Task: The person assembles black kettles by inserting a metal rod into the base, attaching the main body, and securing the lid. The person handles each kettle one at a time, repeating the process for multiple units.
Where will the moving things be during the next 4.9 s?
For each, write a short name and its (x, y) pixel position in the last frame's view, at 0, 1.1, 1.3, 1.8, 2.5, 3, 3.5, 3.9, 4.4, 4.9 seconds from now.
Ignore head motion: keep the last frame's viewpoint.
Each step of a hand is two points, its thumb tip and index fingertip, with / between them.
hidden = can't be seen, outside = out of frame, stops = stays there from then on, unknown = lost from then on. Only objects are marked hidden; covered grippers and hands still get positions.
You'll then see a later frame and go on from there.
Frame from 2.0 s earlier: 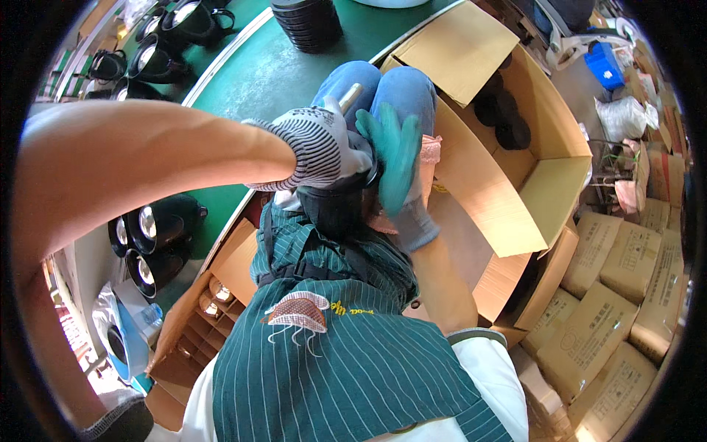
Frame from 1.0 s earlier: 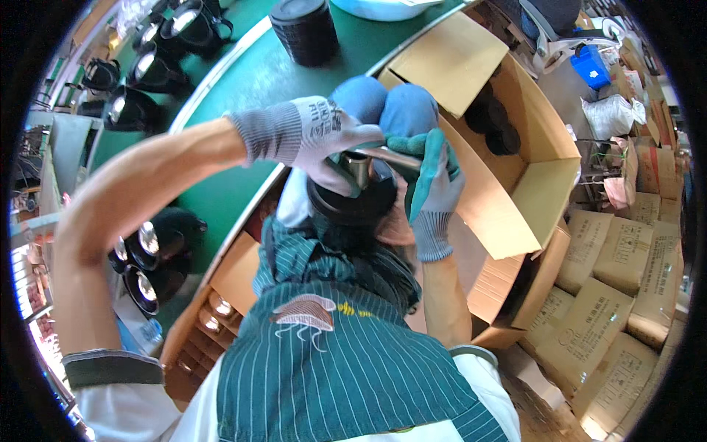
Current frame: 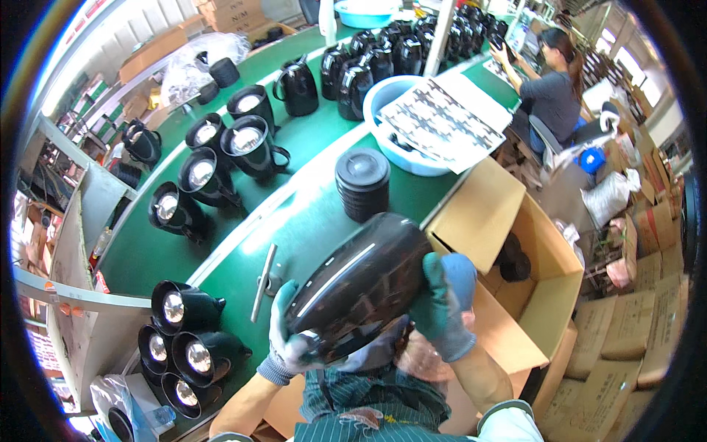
black kettle: (356, 287) (299, 75) stops
black kettle: (252, 108) (251, 86) (238, 49) (331, 285) (307, 289) (322, 275) (357, 296) (369, 297) (362, 304) (361, 308)
round black base cap: (362, 168) (362, 168) (362, 168) (362, 168) (355, 167) (351, 250) (408, 286) (421, 275) (429, 289) (427, 292)
left hand: (317, 337)/(292, 295) (247, 96)/(245, 86) (226, 78)/(230, 61) (273, 294)/(282, 250) (294, 314)/(293, 297) (323, 308)/(321, 279) (326, 325)/(338, 302) (318, 300)/(313, 280) (314, 296)/(313, 276) (313, 296)/(313, 276)
right hand: (430, 255)/(406, 246) (387, 274)/(362, 267) (378, 272)/(358, 249) (371, 300)/(357, 251) (345, 193)/(363, 153) (353, 301)/(344, 219) (398, 343)/(405, 254) (429, 282)/(426, 254) (434, 299)/(421, 242) (426, 292)/(423, 245)

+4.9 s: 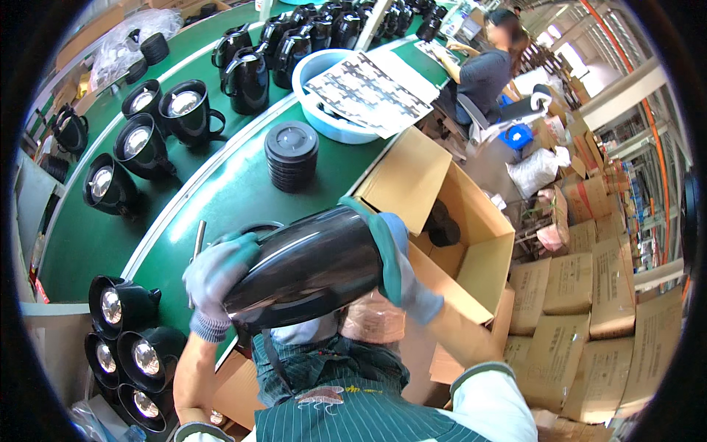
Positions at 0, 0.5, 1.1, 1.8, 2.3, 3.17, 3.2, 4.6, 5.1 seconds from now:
metal T-handle wrench: (200, 239) (200, 239) (200, 239) (290, 234) (357, 272) (364, 295) (364, 295) (205, 250) (208, 246)
black kettle: (306, 269) (329, 259) (353, 263) (350, 294) (356, 315) (356, 315) (356, 315) (363, 275) (206, 96)
round black base cap: (371, 245) (402, 236) (420, 235) (354, 287) (362, 308) (362, 308) (362, 308) (421, 249) hidden
left hand: (252, 265)/(250, 242) (268, 255)/(264, 230) (296, 277)/(288, 251) (286, 265)/(274, 227) (367, 309)/(343, 262) (373, 272)/(375, 252) (378, 272)/(379, 253) (246, 301)/(221, 271) (202, 154)/(175, 135)
right hand: (371, 243)/(360, 200) (403, 241)/(391, 203) (425, 238)/(404, 209) (355, 324)/(367, 239) (348, 244)/(339, 222) (398, 358)/(406, 338) (396, 364)/(404, 343) (429, 270)/(407, 242) (358, 217)/(322, 207)

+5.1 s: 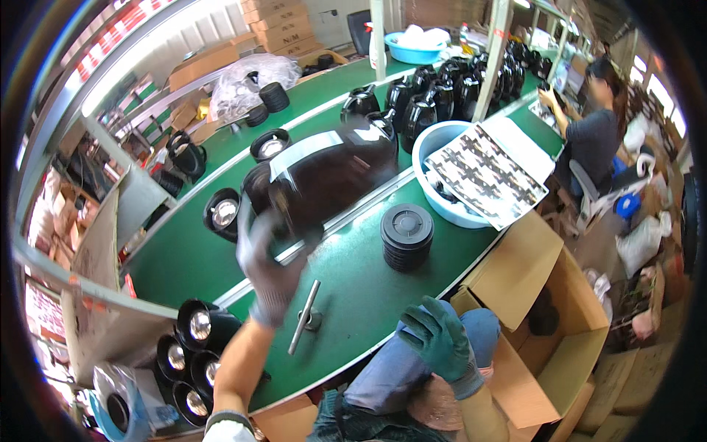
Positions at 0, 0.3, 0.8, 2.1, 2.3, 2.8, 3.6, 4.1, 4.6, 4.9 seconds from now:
black kettle: (326, 177) (309, 101) (335, 131) stops
black kettle: (317, 175) (317, 175) (317, 175) (344, 336) (337, 355) (344, 338) (368, 358) (369, 338) (373, 350) (373, 349)
round black base cap: (407, 225) (407, 225) (407, 225) (407, 225) (407, 225) (405, 221) (415, 366) (444, 345) (444, 348) (441, 357)
silver glass flask liner: (314, 162) (314, 162) (314, 162) (358, 325) (348, 351) (349, 329) hidden hidden hidden hidden
left hand: (317, 239)/(291, 217) (310, 109)/(299, 92) (325, 153)/(319, 133) (311, 346)/(323, 336) (320, 343)/(327, 330) (328, 336)/(335, 322) (337, 339)/(355, 332) (337, 330)/(337, 312) (328, 341)/(326, 327) (329, 344)/(326, 329)
right hand: (457, 320)/(427, 300) (457, 332)/(430, 313) (460, 329)/(430, 312) (380, 391)/(389, 371) (380, 401)/(375, 377) (393, 246)/(413, 200) (403, 422)/(402, 353) (448, 369)/(464, 311) (444, 343)/(441, 294) (434, 359)/(434, 307)

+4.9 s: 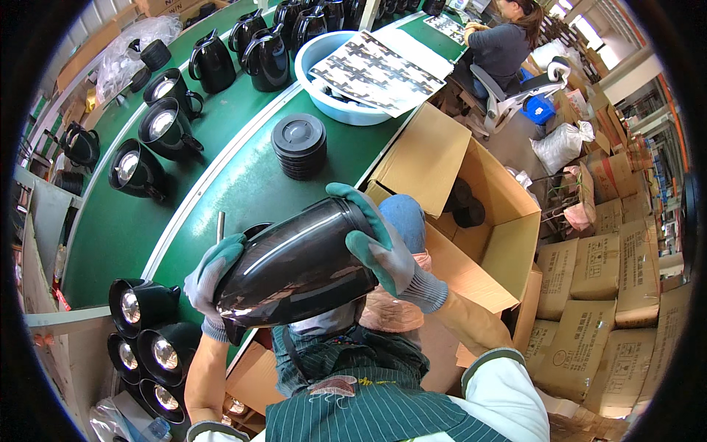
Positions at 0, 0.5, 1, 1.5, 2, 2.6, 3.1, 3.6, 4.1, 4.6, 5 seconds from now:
black kettle: (296, 265) (293, 285) (294, 262) (310, 255) (300, 278) (303, 268) (314, 275) (295, 261) (303, 276) (418, 284) (418, 284)
round black base cap: (361, 238) (375, 282) (369, 252) (378, 227) (379, 280) (370, 247) (380, 250) (365, 231) (379, 251) (371, 265) (365, 275)
left hand: (242, 264)/(232, 246) (228, 272)/(247, 257) (255, 274)/(268, 243) (252, 255)/(236, 231) (253, 274)/(262, 259) (250, 260)/(254, 238) (260, 266)/(257, 241) (246, 264)/(233, 240) (251, 269)/(244, 242) (385, 362)/(391, 259) (385, 354)/(394, 266)
right hand: (351, 237)/(337, 187) (360, 367)/(340, 267) (381, 337)/(380, 200) (371, 228)/(359, 183) (368, 357)/(367, 248) (375, 241)/(360, 218) (379, 241)/(361, 214) (366, 248)/(353, 186) (381, 228)/(352, 197) (411, 248)/(409, 221) (453, 234)/(422, 218)

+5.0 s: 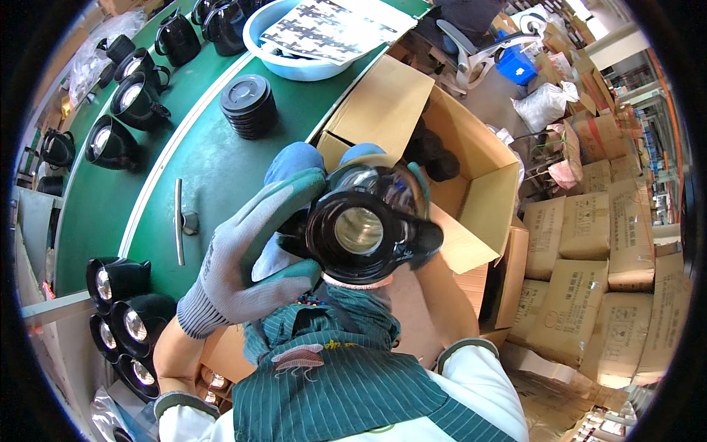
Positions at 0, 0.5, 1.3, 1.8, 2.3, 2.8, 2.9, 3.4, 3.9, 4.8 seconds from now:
metal T-handle wrench: (181, 222) (179, 211) (318, 209) (313, 223) (325, 234) (275, 138) (224, 156) (194, 204) stops
black kettle: (365, 224) (311, 253) stops
round black base cap: (308, 218) (304, 232) (318, 245) (318, 245) (318, 245) (318, 245) (318, 245) (318, 242) (317, 237) (247, 161)
silver glass flask liner: (359, 230) hidden hidden hidden hidden hidden hidden hidden hidden (312, 247)
left hand: (306, 295)/(306, 187) (193, 223)/(170, 210) (304, 239)/(298, 192) (302, 188)/(320, 171) (399, 205)/(400, 208) (228, 128)/(237, 127) (207, 177)/(203, 172) (208, 202)/(206, 176) (307, 290)/(324, 231) (210, 156)/(234, 148)
right hand: (408, 172)/(374, 159) (298, 250)/(296, 195) (337, 169)/(313, 159) (382, 257)/(362, 267) (292, 316)/(296, 302) (348, 264)/(343, 232) (376, 245)/(370, 217) (400, 209)/(389, 199) (376, 191)/(336, 180) (338, 238)/(321, 201)

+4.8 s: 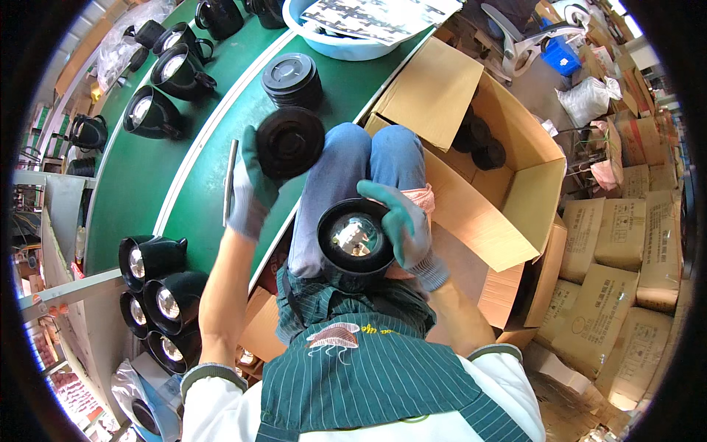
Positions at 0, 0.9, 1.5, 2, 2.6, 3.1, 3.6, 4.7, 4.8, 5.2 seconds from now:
black kettle: (357, 243) (387, 257) (129, 204) (236, 397) hidden hidden hidden hidden hidden hidden
silver glass flask liner: (357, 235) (380, 221) (392, 212) (290, 156) (269, 255) (246, 340) (261, 336) (227, 398) (225, 396) (226, 386)
pale rubber sealing ring: hidden hidden (392, 211) (299, 149) (275, 253) (237, 322) (211, 378) hidden hidden hidden
left hand: (250, 138)/(275, 129) (377, 330)/(363, 247) (133, 218)/(109, 224) (242, 404)/(217, 403) unknown
right hand: (384, 228)/(367, 187) (434, 240)/(414, 209) (425, 211)/(386, 194) (306, 150)/(268, 163) (266, 236)/(248, 262) (256, 275)/(243, 294) (270, 320)/(267, 325) (271, 342)/(272, 340) (273, 341)/(273, 339) (280, 337)/(281, 338)

